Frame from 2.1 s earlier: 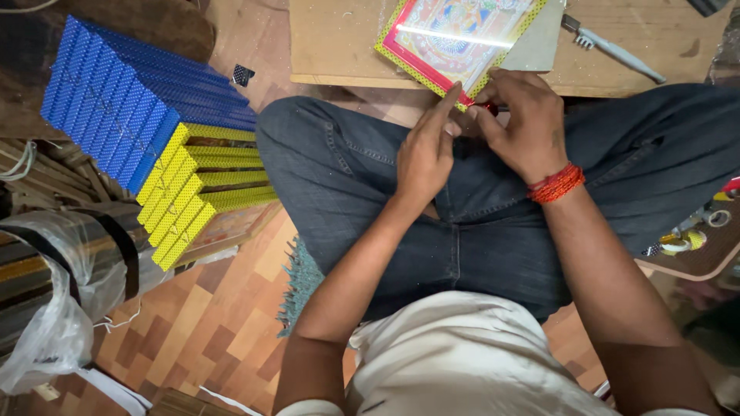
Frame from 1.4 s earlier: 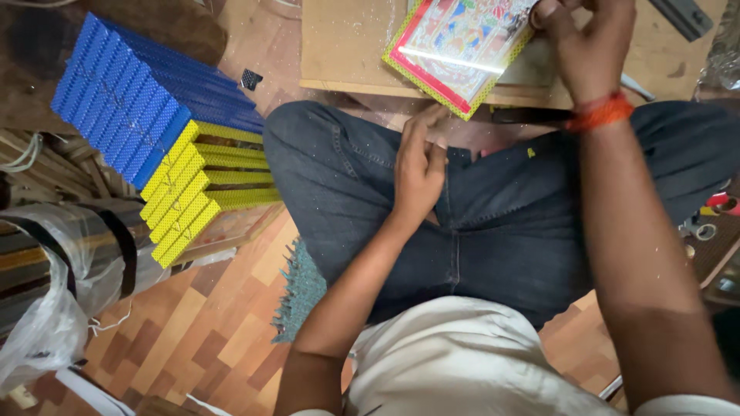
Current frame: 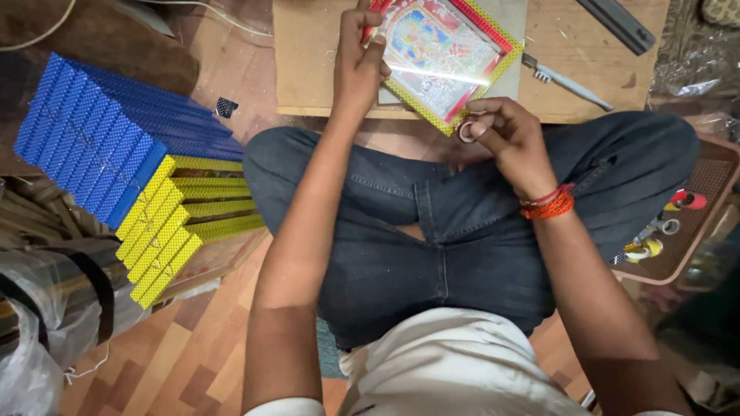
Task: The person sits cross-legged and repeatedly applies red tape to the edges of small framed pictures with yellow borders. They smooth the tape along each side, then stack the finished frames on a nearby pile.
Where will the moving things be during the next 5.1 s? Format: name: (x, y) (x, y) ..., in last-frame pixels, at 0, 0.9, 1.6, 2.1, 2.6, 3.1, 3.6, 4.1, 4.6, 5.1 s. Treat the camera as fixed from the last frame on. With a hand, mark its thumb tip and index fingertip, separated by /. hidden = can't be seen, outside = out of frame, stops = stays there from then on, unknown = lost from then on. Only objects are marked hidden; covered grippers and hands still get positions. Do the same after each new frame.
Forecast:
small red tape roll: (468, 131) (484, 146) hidden hidden hidden (469, 137) (476, 127) (488, 106) (462, 124) (463, 144)
left hand: (378, 38)/(373, 18) (362, 49)/(355, 49) (351, 39)/(343, 42) (342, 34)/(318, 31) (458, 126)/(430, 69) (429, 156)/(438, 116) (423, 171)/(435, 132) (392, 136)/(388, 110) (409, 117)/(419, 108) (373, 72)/(368, 73)
right hand: (474, 126)/(471, 108) (472, 149)/(473, 137) (462, 146)/(457, 133) (461, 147)/(459, 135) (460, 146)/(461, 133) (462, 141)/(466, 126) (478, 116)/(480, 109) (495, 96)/(492, 95) (468, 135)/(467, 114) (451, 147)/(451, 135)

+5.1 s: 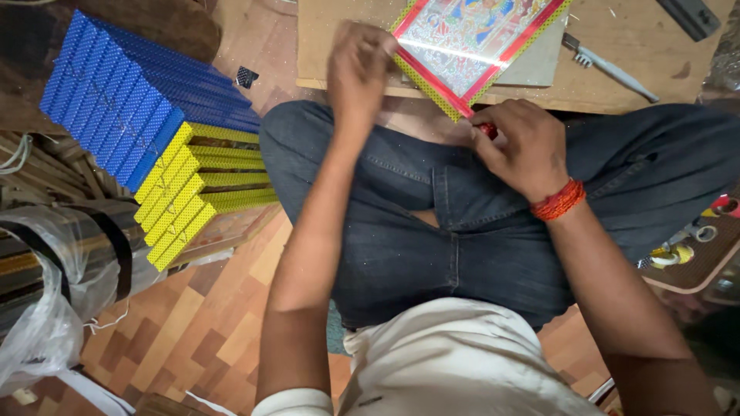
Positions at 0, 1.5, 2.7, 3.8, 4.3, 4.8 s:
yellow-bordered picture frame: (476, 32) (476, 32) (476, 32) outside outside outside
small red tape roll: (487, 129) (477, 128) (483, 113) (528, 75) (518, 76) (512, 78)
left hand: (397, 46)/(392, 47) (445, 100)/(410, 42) (430, 148)/(447, 110) (338, 25)/(311, 22) outside outside
right hand: (474, 132)/(475, 119) (472, 132)/(470, 118) (483, 108)/(489, 97) (539, 66)/(542, 55) (527, 69)/(529, 59) (520, 70)/(523, 59)

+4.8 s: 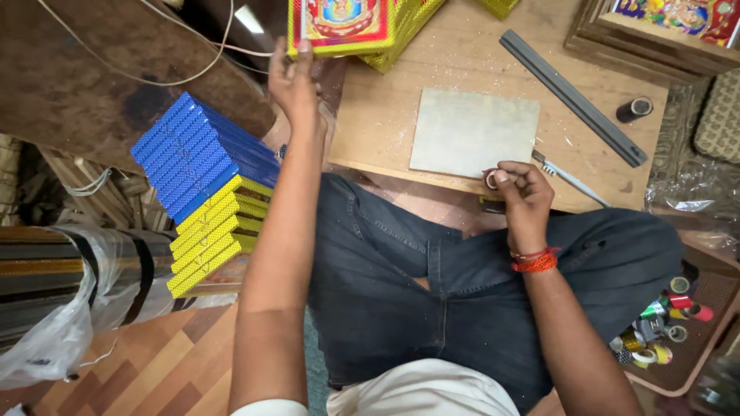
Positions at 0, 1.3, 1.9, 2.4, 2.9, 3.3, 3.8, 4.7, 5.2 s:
yellow-bordered picture frame: (340, 21) hidden hidden hidden hidden outside stops
small red tape roll: (494, 179) (483, 184) (483, 184) (486, 186) (483, 180) (559, 122) (577, 85) (518, 78) (516, 91)
stack of yellow picture frames: (217, 233) (217, 233) (240, 240) (245, 233) (185, 264) (381, 112) (476, 127) (455, 171) (459, 160)
yellow-bordered picture frame: hidden hidden hidden hidden hidden hidden hidden (471, 171) (466, 155)
left hand: (309, 38)/(280, 29) (385, 341)/(385, 314) (243, 290)/(198, 244) (245, 279)/(216, 209) (210, 321)/(109, 260) (382, 194)/(281, 112) (449, 195)/(392, 129) (420, 181)/(413, 165) (414, 179)/(401, 158)
right hand: (499, 174)/(502, 166) (483, 183)/(484, 172) (484, 184)/(485, 172) (487, 185)/(490, 172) (489, 180)/(489, 168) (564, 126)/(555, 116) (577, 88)/(573, 78) (523, 76)/(516, 73) (520, 94)/(516, 92)

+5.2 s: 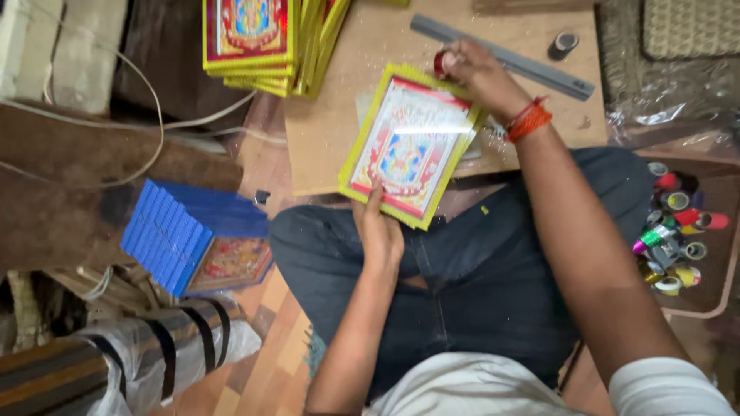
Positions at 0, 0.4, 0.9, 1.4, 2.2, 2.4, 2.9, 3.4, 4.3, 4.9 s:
small red tape roll: (445, 64) (457, 54) (416, 190) (431, 202) (434, 203) (434, 203) (436, 203) (428, 195) (428, 197) (439, 184)
stack of yellow picture frames: (410, 150) (408, 118) (378, 144) stops
yellow-bordered picture frame: (410, 144) (409, 112) (389, 135) stops
left hand: (377, 182)/(362, 165) (361, 162)/(364, 148) (408, 203)/(409, 184) (349, 143)/(341, 142) (347, 145)/(346, 145) (368, 156)/(317, 130) (410, 174)/(343, 142) (412, 368)/(404, 338) (394, 212)/(395, 188) (394, 219)/(396, 193)
right hand: (450, 66)/(447, 64) (460, 54)/(454, 45) (423, 195)/(420, 187) (429, 200)/(425, 195) (428, 203)/(420, 191) (429, 203)/(421, 191) (426, 200)/(427, 193) (427, 201)/(431, 198) (427, 201)/(429, 197) (441, 179)/(454, 168)

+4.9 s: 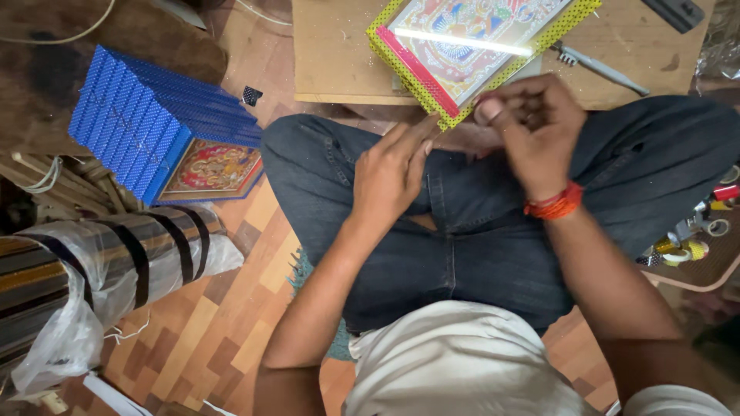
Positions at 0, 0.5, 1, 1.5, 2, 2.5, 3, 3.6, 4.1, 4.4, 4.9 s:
small red tape roll: (486, 112) (574, 59) (502, 139) (488, 146) (483, 143) (479, 140) (475, 136) (479, 133) (480, 127) (536, 54) (474, 138)
yellow-bordered picture frame: (472, 35) (462, 22) (446, 30) (446, 30) (446, 30) (446, 30) (446, 30) (446, 30) (446, 30) (440, 27) (457, 27)
left hand: (426, 147)/(435, 115) (392, 107)/(388, 97) (437, 116)/(452, 107) (412, 70)/(398, 72) (361, 12)/(350, 11) (376, 25)/(339, 2) (376, 15)/outside (427, 137)/(444, 88) (433, 146)/(448, 104) (424, 143)/(425, 117) (367, 75)/(364, 58)
right hand: (491, 105)/(508, 95) (586, 45)/(589, 49) (501, 146)/(517, 131) (477, 140)/(488, 139) (476, 147)/(473, 134) (473, 148)/(471, 135) (469, 133)/(468, 124) (469, 131)/(476, 121) (478, 124)/(488, 112) (544, 49)/(562, 40) (478, 139)/(485, 119)

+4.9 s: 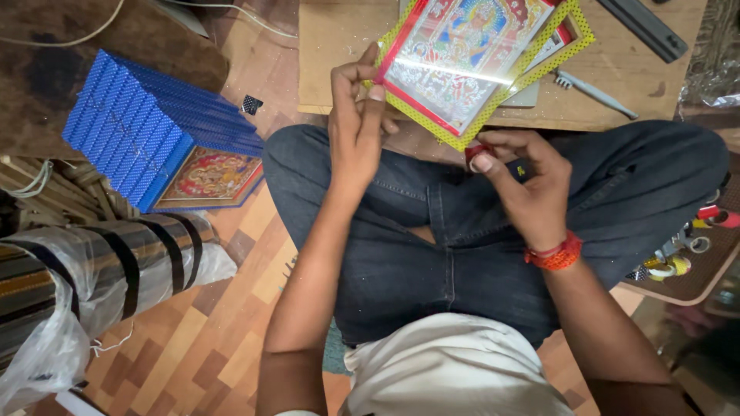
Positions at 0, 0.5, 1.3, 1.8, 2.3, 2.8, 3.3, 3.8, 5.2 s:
small red tape roll: (478, 156) (466, 161) hidden hidden (465, 160) (472, 156) (559, 27) (513, 143) (522, 126)
left hand: (375, 92)/(372, 76) (455, 157)/(455, 151) (375, 74)/(369, 70) (374, 51)/(314, 11) (438, 137)/(423, 88) (427, 165)/(444, 122) (427, 170)/(429, 153) (371, 95)/(366, 80) (373, 70)/(367, 71)
right hand: (482, 157)/(488, 138) (462, 168)/(474, 165) (458, 158)/(459, 149) (457, 157)/(454, 148) (460, 155)/(466, 154) (463, 151)/(470, 145) (566, 18)/(582, 9) (516, 142)/(530, 130) (514, 124)/(528, 120)

